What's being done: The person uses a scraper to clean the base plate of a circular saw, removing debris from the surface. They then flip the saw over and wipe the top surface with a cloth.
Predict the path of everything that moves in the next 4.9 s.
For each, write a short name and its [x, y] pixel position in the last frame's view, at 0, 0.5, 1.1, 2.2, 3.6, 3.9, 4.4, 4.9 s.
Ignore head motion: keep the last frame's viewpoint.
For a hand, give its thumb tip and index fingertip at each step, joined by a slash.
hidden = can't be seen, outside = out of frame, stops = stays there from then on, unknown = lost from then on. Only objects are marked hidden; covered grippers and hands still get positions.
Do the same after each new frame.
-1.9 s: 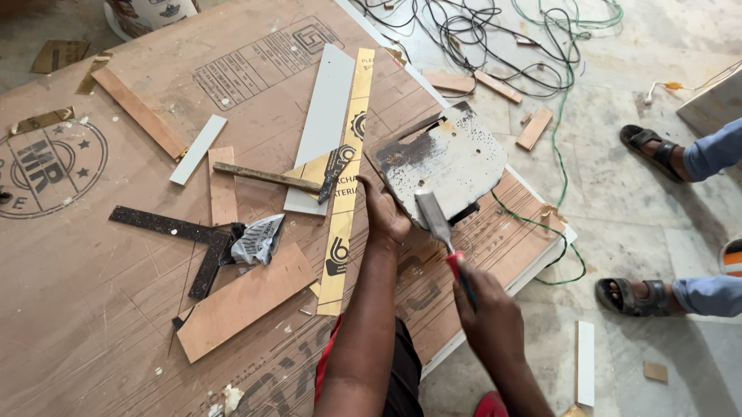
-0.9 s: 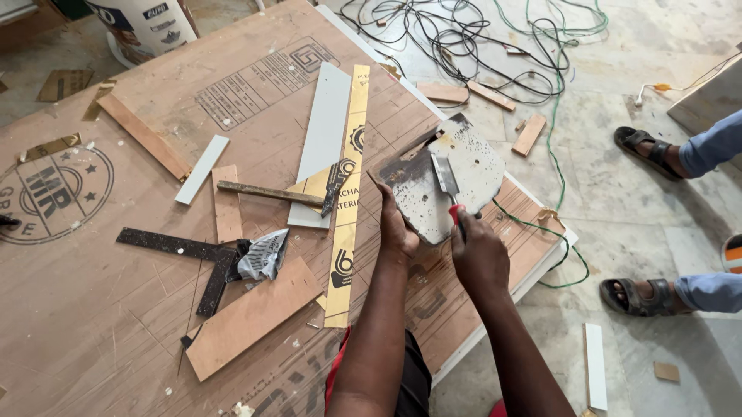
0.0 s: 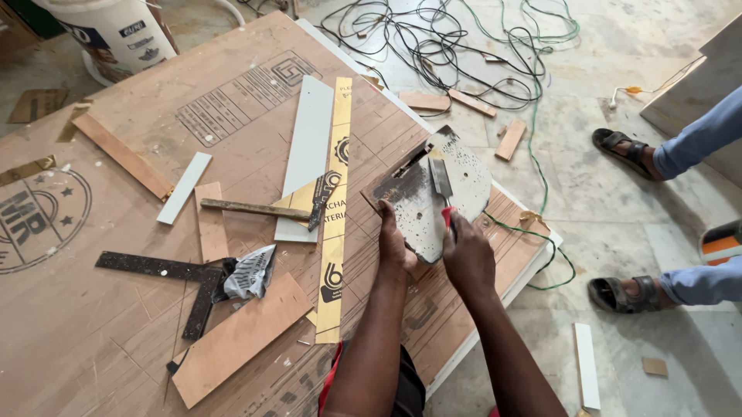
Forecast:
green circular saw with worn white base plate: [431, 192] [430, 186] [431, 191] [432, 196] [452, 194] [427, 184] [437, 185] [433, 189]
chisel scraper with red and blue handle: [448, 211] [469, 219] [468, 219] [471, 224] [471, 247] [467, 253] [486, 249] [470, 269]
left hand: [381, 201]/[405, 192] [377, 199]/[395, 187] [410, 215]/[411, 212] [416, 220]/[418, 214] [420, 210]/[424, 198] [399, 206]/[409, 196] [407, 209]/[412, 200] [401, 208]/[412, 201]
right hand: [449, 228]/[458, 210] [468, 241]/[476, 222] [467, 240]/[474, 220] [470, 241]/[476, 224] [472, 268]/[480, 249] [471, 283]/[478, 264] [484, 274]/[491, 259] [470, 286]/[474, 266]

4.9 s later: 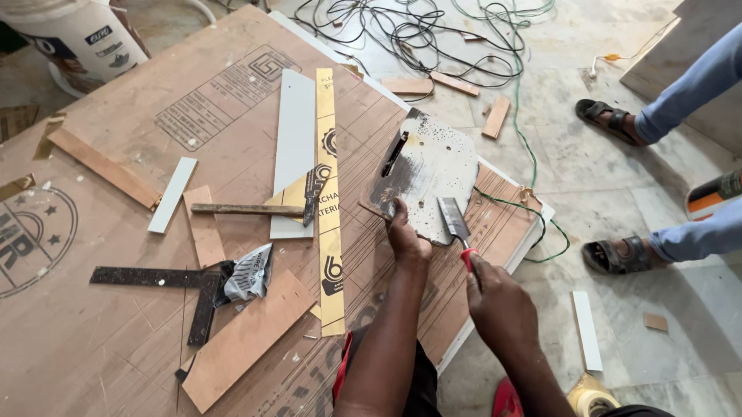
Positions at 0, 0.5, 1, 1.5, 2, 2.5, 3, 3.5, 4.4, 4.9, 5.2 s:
green circular saw with worn white base plate: [427, 176] [428, 179] [431, 175] [431, 181] [435, 181] [445, 175] [434, 178] stops
chisel scraper with red and blue handle: [468, 253] [460, 232] [461, 250] [463, 229] [464, 245] [464, 221] [452, 208] [455, 233] [447, 203] [447, 188] [443, 177]
right hand: [469, 269]/[472, 250] [463, 254]/[466, 239] [461, 268]/[467, 249] [467, 248]/[469, 233] [467, 261]/[470, 241] [468, 243]/[472, 225] [454, 225]/[458, 207] [458, 248]/[464, 230] [450, 223]/[453, 209] [446, 205]/[453, 186] [443, 194]/[450, 179]

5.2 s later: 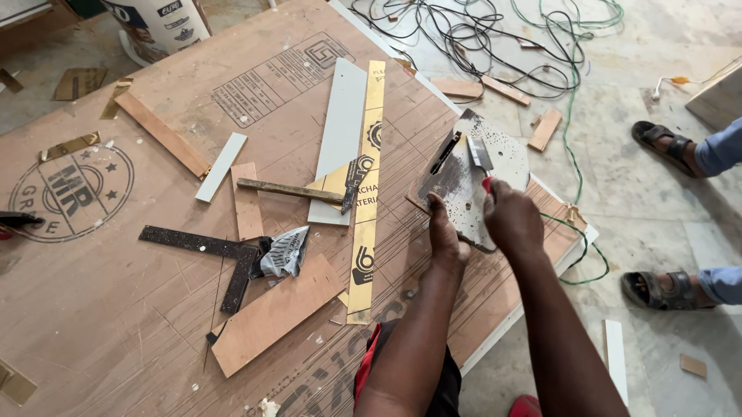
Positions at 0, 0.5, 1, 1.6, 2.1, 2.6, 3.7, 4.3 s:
chisel scraper with red and blue handle: [487, 181] [501, 188] [511, 214] [497, 218] [500, 204] [485, 223] [510, 266] [505, 251]
left hand: [428, 196]/[451, 184] [428, 196]/[449, 186] [423, 197]/[440, 188] stops
right hand: [486, 198]/[494, 184] [500, 204]/[505, 188] [511, 235]/[519, 219] [498, 239]/[504, 223] [502, 222]/[506, 209] [487, 238]/[493, 221] [515, 297]/[520, 274] [508, 280]/[516, 261]

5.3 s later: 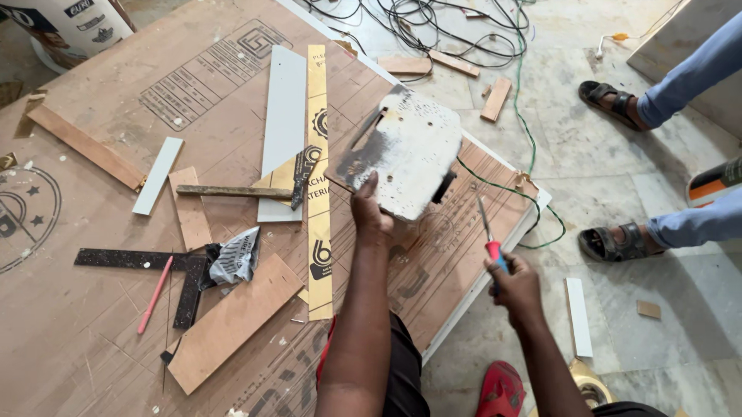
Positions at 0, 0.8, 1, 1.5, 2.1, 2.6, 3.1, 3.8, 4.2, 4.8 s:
green circular saw with worn white base plate: [403, 153] [413, 200] [406, 209] [411, 228] [406, 236] [412, 242] [414, 226] [390, 241] [393, 241] [422, 235]
chisel scraper with red and blue handle: [492, 246] [512, 192] [489, 171] [458, 160] [448, 161] [314, 99] [136, 410] outside stops
left hand: [373, 171]/[381, 166] [394, 170]/[390, 179] [378, 186]/[367, 185] [382, 205]/[350, 183] [375, 221]/[342, 195] [369, 221]/[349, 186] [384, 217]/[358, 194] [364, 222]/[333, 200] [351, 219]/[326, 204] [362, 160]/[355, 189]
right hand: [487, 258]/[493, 254] [537, 216]/[521, 204] [504, 189]/[492, 187] [472, 170]/[466, 164] [461, 179]/[467, 166] [350, 132]/[347, 129] outside [204, 331]/[182, 330] [367, 177]/[360, 178] [450, 192]/[458, 186]

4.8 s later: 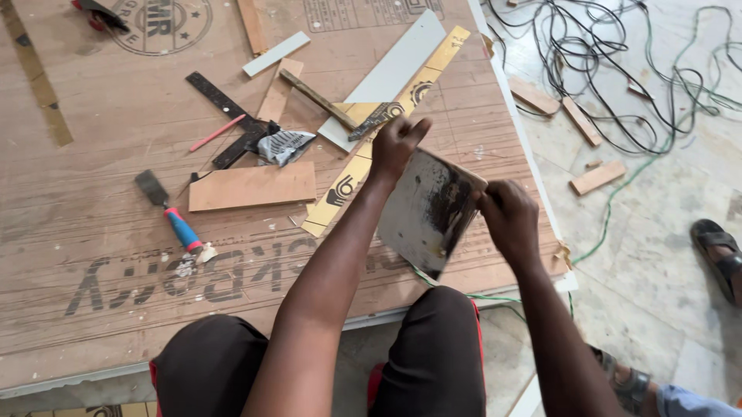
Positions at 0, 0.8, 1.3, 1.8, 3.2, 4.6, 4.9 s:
green circular saw with worn white base plate: [431, 211] [461, 206] [445, 200] [451, 197] [428, 179] [440, 157] [435, 156]
left hand: [428, 122]/[409, 143] [465, 131]/[470, 124] [443, 145]/[439, 100] [442, 158]/[446, 105] [449, 140]/[442, 95] [294, 164]/[293, 162] [352, 135]/[354, 117]
right hand: [477, 191]/[487, 191] [457, 266]/[487, 240] [459, 233]/[476, 212] [538, 217]/[527, 210] [452, 177]/[457, 174] [477, 163]/[473, 176] [474, 164]/[469, 178]

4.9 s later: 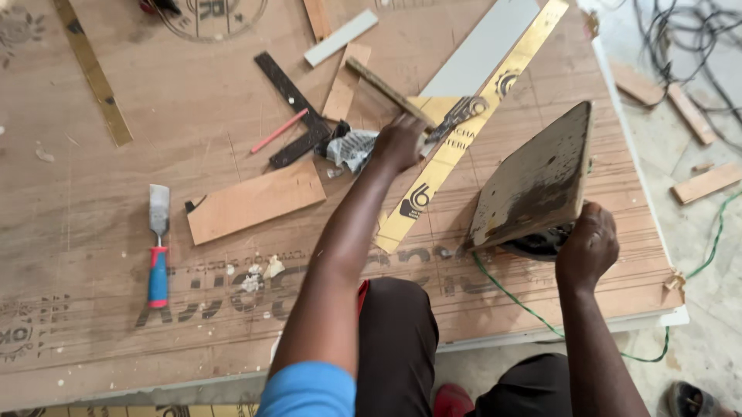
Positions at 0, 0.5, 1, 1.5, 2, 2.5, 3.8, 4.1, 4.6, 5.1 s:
green circular saw with worn white base plate: [536, 188] [536, 185] [545, 183] [568, 176] [574, 184] [563, 193] [564, 176] stops
small angled gold acrylic offcut with black print: [448, 112] [463, 110] [544, 78] [546, 167] [564, 179] [555, 192] [564, 182] [561, 182] [563, 183] [566, 186]
left hand: [420, 146]/[425, 124] [450, 130]/[443, 93] [535, 116]/[526, 62] [538, 197]/[533, 163] [519, 233]/[521, 181] [538, 247]/[517, 188] [545, 243]/[538, 178] [546, 242]/[530, 175] [541, 232]/[537, 172] [540, 232]/[539, 173]
right hand: [595, 207]/[577, 218] [596, 207]/[578, 206] [611, 204]/[594, 200] [610, 176]/[601, 174] [615, 180]/[614, 169] [608, 180]/[607, 172] [620, 166]/[603, 163] stops

